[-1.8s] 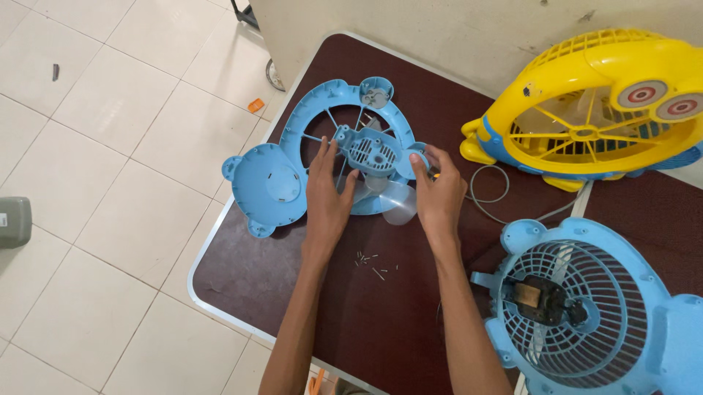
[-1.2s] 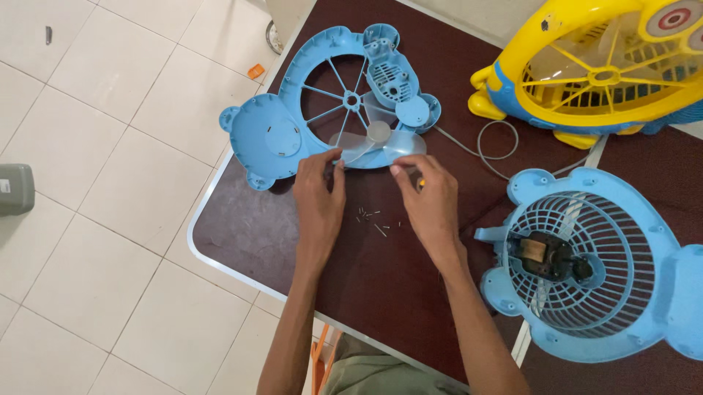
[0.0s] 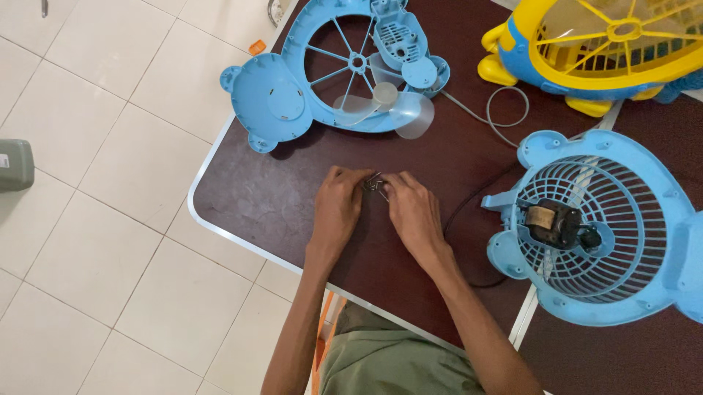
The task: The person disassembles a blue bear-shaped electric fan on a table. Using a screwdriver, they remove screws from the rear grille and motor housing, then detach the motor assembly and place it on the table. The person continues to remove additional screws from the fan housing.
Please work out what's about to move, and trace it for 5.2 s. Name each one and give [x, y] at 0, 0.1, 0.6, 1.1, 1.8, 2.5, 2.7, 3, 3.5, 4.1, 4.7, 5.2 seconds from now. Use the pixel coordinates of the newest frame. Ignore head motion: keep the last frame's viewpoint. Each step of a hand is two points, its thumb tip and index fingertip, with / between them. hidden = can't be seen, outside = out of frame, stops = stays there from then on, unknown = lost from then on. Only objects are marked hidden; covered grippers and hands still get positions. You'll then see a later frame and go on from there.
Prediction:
black and orange screwdriver: hidden hidden hidden hidden [611, 230] [613, 220] [614, 217] [610, 218] [607, 216] [608, 217] [609, 217] [603, 216]
blue bear-shaped rear grille housing with motor: [599, 228] [599, 228] [599, 228] [599, 228] [634, 251] [600, 248] [600, 246] [598, 245] [600, 245] [595, 245] [595, 243] [640, 250]
left hand: [360, 184]/[370, 169] [360, 188]/[371, 170] [361, 184]/[369, 169] [373, 181]/[379, 162] [567, 233]/[571, 215] [530, 244]/[550, 215] [528, 243]/[549, 213] [527, 244]/[547, 212] [530, 243]/[550, 211] [528, 242]/[556, 209] [526, 243]/[556, 209] [577, 223]/[599, 200]
right hand: [389, 186]/[385, 176] [384, 187]/[380, 177] [386, 199]/[393, 192] [392, 193]/[397, 185] [648, 189]/[628, 188] [633, 185]/[625, 186] [635, 185]/[624, 186] [624, 186]/[621, 184] [624, 184]/[616, 183] [627, 185]/[616, 183] [633, 185]/[623, 188] [616, 205]/[612, 174]

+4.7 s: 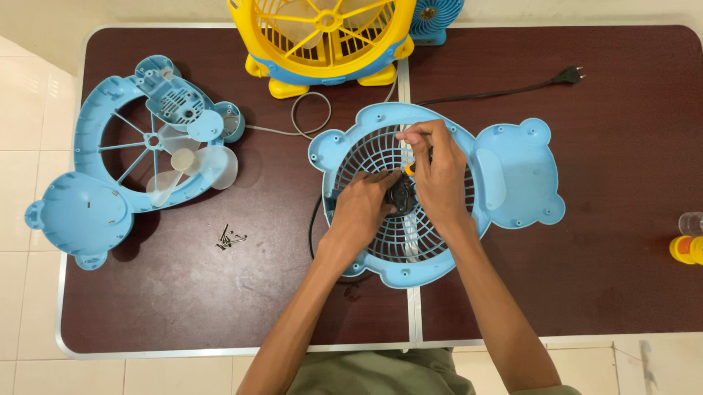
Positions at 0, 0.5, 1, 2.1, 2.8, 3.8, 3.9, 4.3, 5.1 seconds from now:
left hand: [392, 212]/[397, 171] [397, 183]/[403, 154] [409, 173]/[417, 142] [413, 177]/[416, 150] [402, 213]/[397, 176] [400, 163]/[408, 135] [404, 167]/[410, 134] [412, 170]/[411, 150] [414, 176]/[408, 155]
right hand: [409, 132]/[412, 136] [412, 153]/[393, 130] [402, 159]/[403, 107] [405, 174]/[410, 143] [406, 169]/[404, 142] [409, 168]/[407, 146] [407, 167]/[421, 130] [402, 180]/[413, 129] [399, 191]/[407, 156]

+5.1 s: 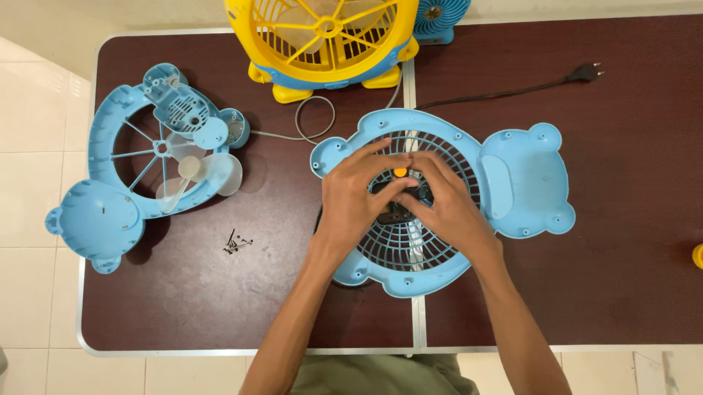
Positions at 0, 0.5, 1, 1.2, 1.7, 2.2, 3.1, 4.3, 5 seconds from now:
blue bear-shaped rear grille housing with motor: [417, 202] [406, 203] [404, 205] [402, 203] [403, 204] [408, 202] [406, 204] [405, 202] [398, 201]
left hand: [411, 183]/[403, 162] [405, 186]/[406, 158] [412, 191]/[405, 171] [410, 188]/[414, 162] [414, 195]/[403, 181] [405, 195]/[402, 174] [400, 188]/[409, 168] [411, 194]/[404, 176] [397, 193]/[400, 170]
right hand: [396, 198]/[403, 163] [399, 188]/[406, 163] [393, 193]/[403, 171] [400, 190]/[416, 165] [396, 198]/[406, 175] [399, 197]/[414, 164] [404, 194]/[418, 160] [399, 194]/[412, 153] [390, 196]/[406, 150]

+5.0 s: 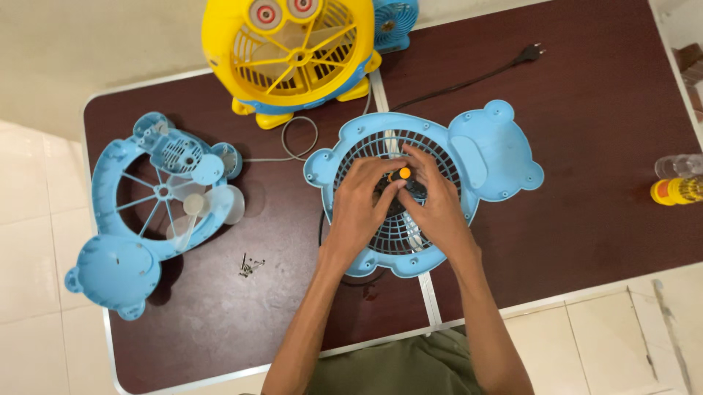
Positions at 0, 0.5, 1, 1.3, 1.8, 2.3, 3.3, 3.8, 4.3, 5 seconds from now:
black and orange screwdriver: [402, 174] [401, 168] [402, 172] [410, 176] [411, 173] [412, 170] [407, 170] [416, 166] [424, 163] [425, 164]
left hand: [403, 184]/[402, 163] [399, 181]/[403, 153] [408, 182]/[407, 152] [419, 186]/[412, 165] [417, 180]/[420, 158] [410, 180]/[420, 154] [423, 181]/[411, 148] [397, 169]/[398, 154] [395, 185]/[399, 176] [397, 183]/[393, 175]
right hand: [396, 189]/[405, 144] [399, 184]/[411, 138] [406, 184]/[414, 140] [412, 189]/[416, 140] [410, 185]/[417, 140] [410, 181]/[418, 137] [406, 182]/[413, 139] [410, 179]/[419, 140] [418, 172]/[424, 140] [420, 170]/[428, 140]

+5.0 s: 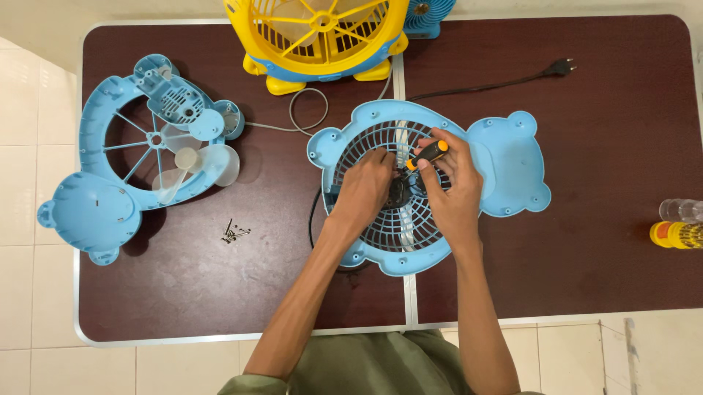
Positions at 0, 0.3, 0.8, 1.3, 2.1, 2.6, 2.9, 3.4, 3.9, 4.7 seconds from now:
left hand: [394, 172]/[391, 164] [396, 171]/[389, 168] [387, 173]/[388, 162] [385, 173]/[392, 163] [395, 168]/[385, 168] [382, 182]/[395, 165] [396, 172]/[391, 165] [396, 166]/[381, 172] [381, 183]/[392, 168] [400, 150]/[384, 154]

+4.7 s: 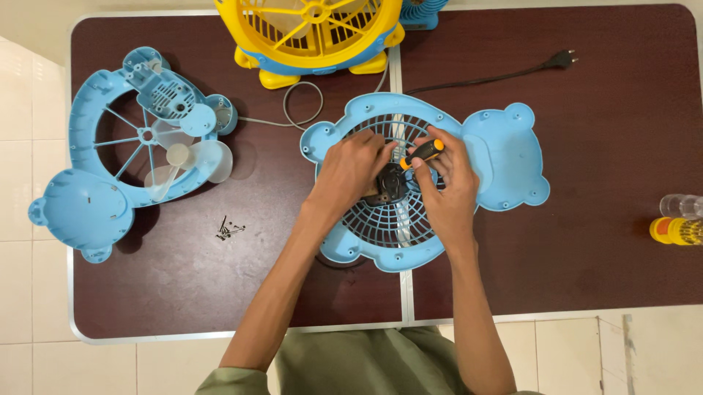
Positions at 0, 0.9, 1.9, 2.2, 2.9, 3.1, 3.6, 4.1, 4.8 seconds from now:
black and orange screwdriver: [421, 154] [272, 202] [254, 210] [321, 179] [426, 181] [422, 181] [418, 178] [414, 196] [411, 192]
blue bear-shaped rear grille housing with motor: [401, 181] [401, 181] [401, 181] [401, 181] [416, 177] [411, 177] [410, 172] [407, 179] [405, 176]
left hand: [392, 148]/[377, 152] [233, 219]/[231, 215] [212, 241]/[205, 233] [249, 217]/[245, 210] [385, 208]/[397, 160] [387, 205]/[395, 160] [387, 200]/[391, 156] [394, 183]/[398, 144] [409, 203]/[419, 175]
right hand: [414, 162]/[429, 131] [270, 209]/[274, 185] [252, 217]/[250, 194] [318, 187]/[327, 162] [417, 184]/[429, 164] [413, 186]/[424, 164] [411, 183]/[418, 160] [404, 203]/[412, 182] [404, 200]/[412, 177]

